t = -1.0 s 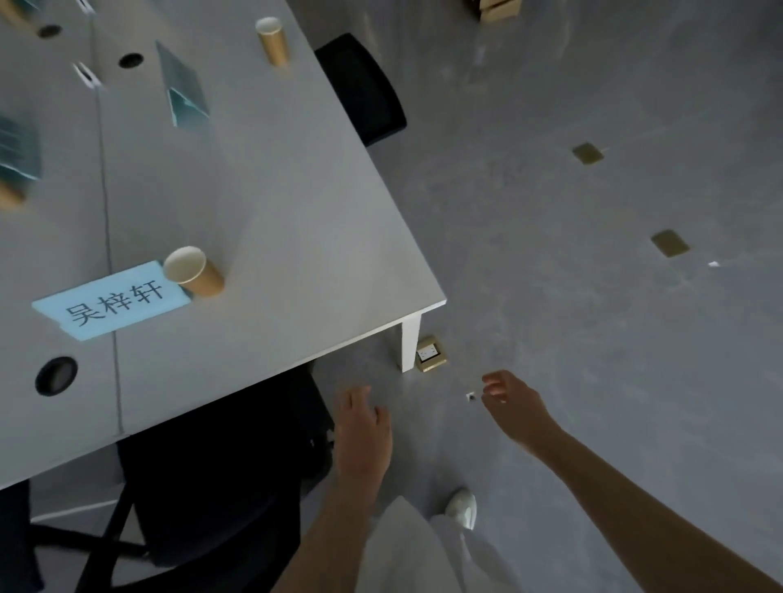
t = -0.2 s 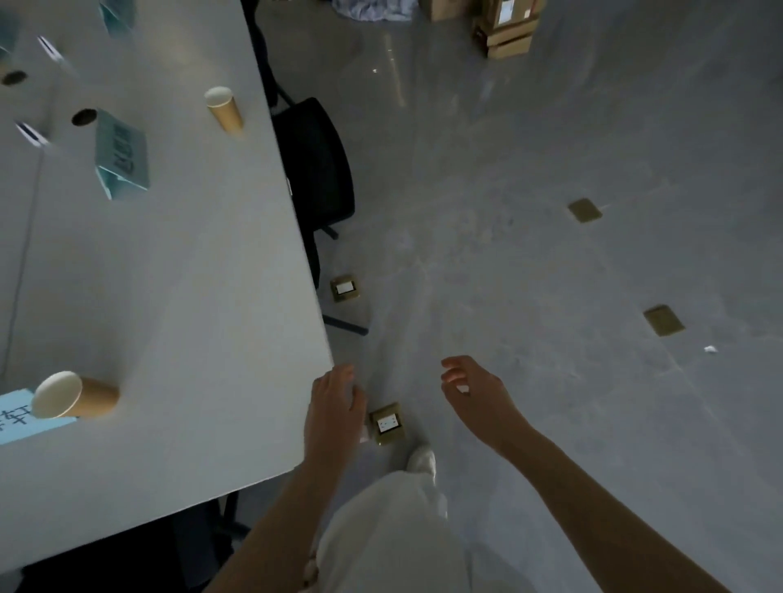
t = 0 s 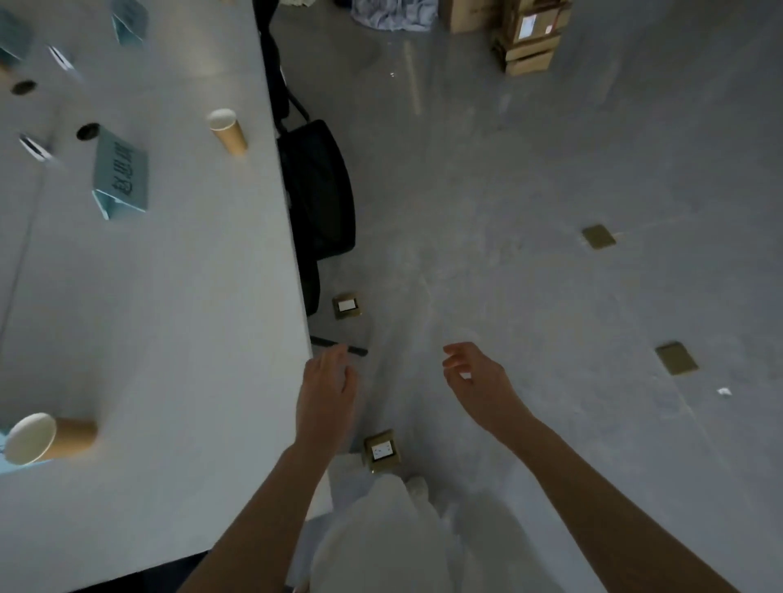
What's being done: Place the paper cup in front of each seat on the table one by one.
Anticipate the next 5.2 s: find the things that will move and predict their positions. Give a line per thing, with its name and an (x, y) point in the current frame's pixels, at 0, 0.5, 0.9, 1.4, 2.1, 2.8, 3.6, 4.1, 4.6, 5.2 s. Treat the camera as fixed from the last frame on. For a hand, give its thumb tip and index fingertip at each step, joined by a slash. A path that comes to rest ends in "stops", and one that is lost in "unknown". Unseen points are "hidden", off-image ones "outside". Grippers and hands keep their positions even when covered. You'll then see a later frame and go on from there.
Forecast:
brown paper cup: (228, 132) (228, 132) (228, 132) (228, 132) (228, 132) (228, 137) (127, 133) (133, 141) stops
left hand: (348, 364)/(349, 356) (387, 238)/(386, 236) (382, 170)/(375, 169) (300, 131)/(289, 133) (270, 135)/(246, 146) (257, 165)/(234, 179) (209, 165)/(185, 177) (208, 166)/(185, 178) (254, 88)/(234, 93) (263, 10)/(246, 9)
right hand: (448, 366)/(445, 351) (466, 205)/(457, 203) (426, 116)/(419, 114) (322, 73)/(315, 74) (257, 78)/(237, 76) (236, 123)/(201, 121) (131, 127)/(102, 112) (182, 120)/(158, 108) (253, 49)/(242, 48) outside

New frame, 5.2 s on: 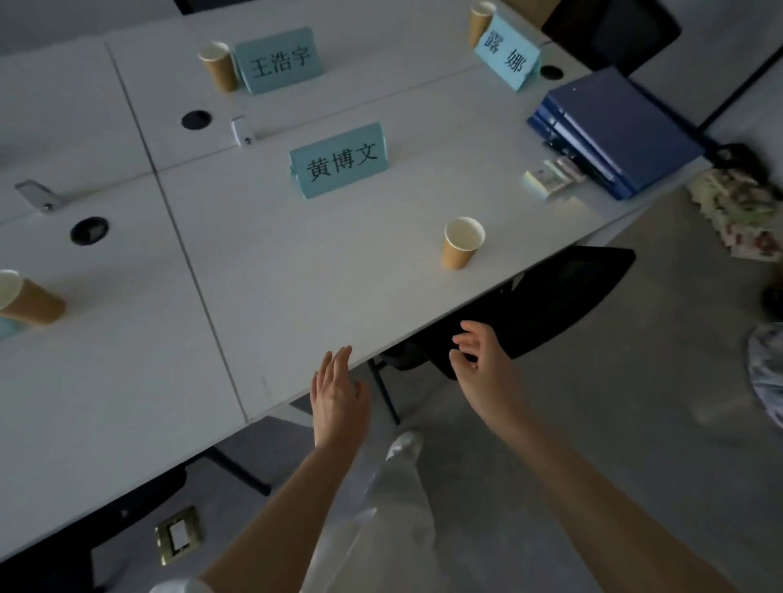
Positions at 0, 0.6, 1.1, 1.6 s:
brown paper cup: (461, 242) (461, 242) (456, 237) (428, 157)
left hand: (350, 384)/(344, 348) (414, 278)/(398, 256) (417, 274)/(395, 251) (404, 215)/(374, 201)
right hand: (454, 350)/(460, 324) (471, 251)/(493, 213) (455, 246)/(456, 201) (429, 165)/(429, 132)

